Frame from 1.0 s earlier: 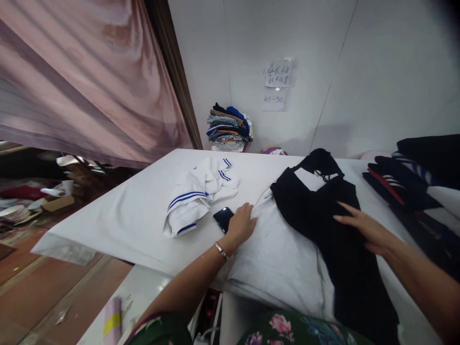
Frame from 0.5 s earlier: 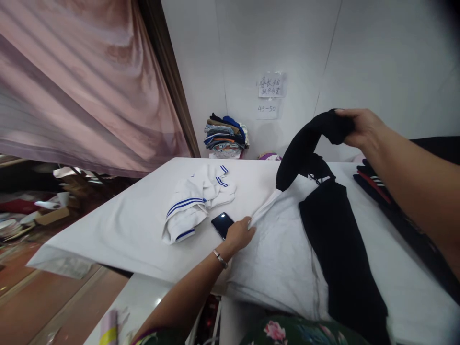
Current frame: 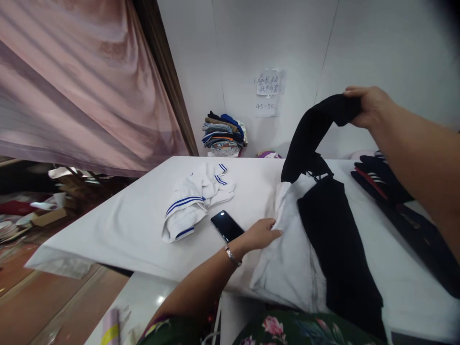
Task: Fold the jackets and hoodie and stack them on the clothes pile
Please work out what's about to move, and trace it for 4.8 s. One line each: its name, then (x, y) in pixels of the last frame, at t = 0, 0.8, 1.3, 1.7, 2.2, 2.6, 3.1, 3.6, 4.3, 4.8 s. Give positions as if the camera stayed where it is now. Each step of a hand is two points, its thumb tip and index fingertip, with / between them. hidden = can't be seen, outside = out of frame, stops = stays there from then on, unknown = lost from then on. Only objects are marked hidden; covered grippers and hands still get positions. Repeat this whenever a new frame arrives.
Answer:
black and white hoodie: (313, 230) (319, 236) (322, 231) (321, 237) (317, 234) (317, 230) (314, 223) (306, 212) (313, 229) (316, 238)
left hand: (282, 232)/(279, 235) (287, 203)/(294, 210) (291, 213)/(292, 207) (287, 223)/(286, 212) (287, 225)/(279, 214) (288, 225)/(281, 213) (290, 228)/(285, 215) (286, 224)/(284, 211) (287, 225)/(286, 215) (286, 223)/(286, 215)

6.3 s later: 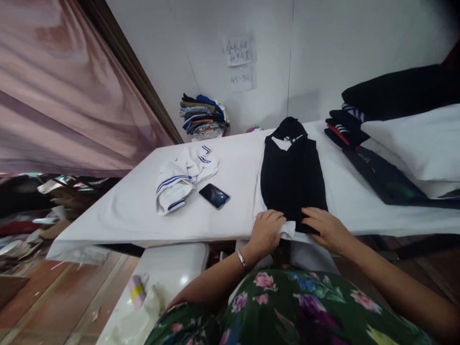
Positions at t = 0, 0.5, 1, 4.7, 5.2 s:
black and white hoodie: (291, 180) (292, 185) (290, 185) (233, 192) (241, 187)
left hand: (281, 229)/(287, 221) (260, 208)/(257, 198) (273, 205)/(274, 201) (168, 176)/(155, 163) unknown
right hand: (313, 229)/(302, 225) (328, 198)/(326, 187) (315, 203)/(322, 188) (366, 127)/(362, 128) unknown

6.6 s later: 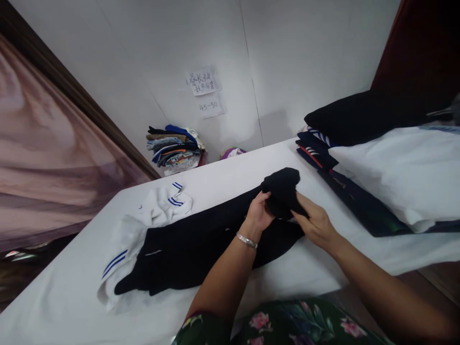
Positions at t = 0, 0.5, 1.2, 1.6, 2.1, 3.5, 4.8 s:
black and white hoodie: (216, 238) (212, 241) (215, 245) (223, 242) (214, 239) (213, 242) (238, 243)
left hand: (273, 194)/(273, 191) (234, 205)/(245, 210) (229, 216)/(225, 212) (220, 220)/(221, 215) (249, 218)/(244, 205) (244, 220)/(238, 208) (242, 232)/(236, 219)
right hand: (292, 211)/(286, 191) (258, 228)/(246, 213) (275, 232)/(272, 218) (274, 242)/(269, 223) (275, 209)/(272, 195) (262, 197)/(264, 189) unknown

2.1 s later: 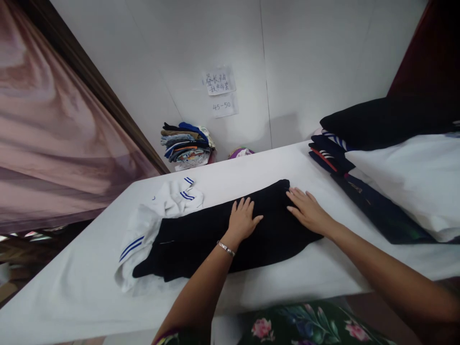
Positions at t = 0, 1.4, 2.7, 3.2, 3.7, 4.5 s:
black and white hoodie: (226, 233) (223, 236) (250, 238) (290, 235) (280, 240) (279, 232)
left hand: (261, 215)/(256, 203) (255, 217)/(249, 205) (254, 228)/(249, 215) (299, 239)/(291, 216) (229, 233)/(222, 220) (200, 227)/(191, 229)
right hand: (289, 207)/(285, 194) (273, 196)/(275, 189) unknown

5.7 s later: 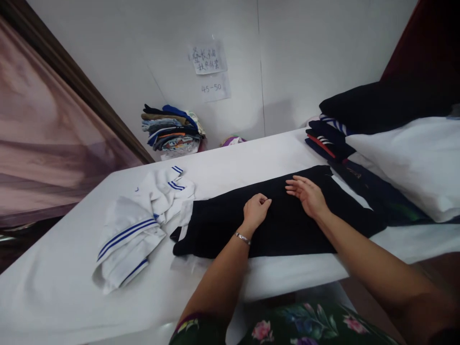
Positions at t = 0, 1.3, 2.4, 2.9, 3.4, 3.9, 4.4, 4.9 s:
black and white hoodie: (277, 218) (275, 218) (274, 219) (279, 216) (262, 218) (259, 219) (261, 219) (280, 219)
left hand: (269, 199)/(267, 204) (282, 201)/(279, 209) (281, 200)/(282, 200) (269, 200)/(271, 194) (282, 205)/(281, 195) (282, 205)/(281, 193) (290, 211)/(288, 197) (292, 215)/(292, 200)
right hand: (297, 181)/(293, 178) (288, 188)/(287, 179) unknown

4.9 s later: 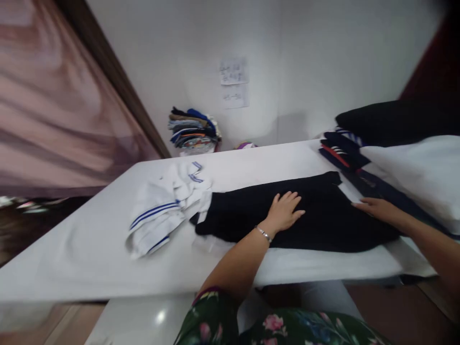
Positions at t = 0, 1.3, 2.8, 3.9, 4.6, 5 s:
black and white hoodie: (291, 216) (291, 216) (331, 205) (334, 218) (326, 203) (331, 212)

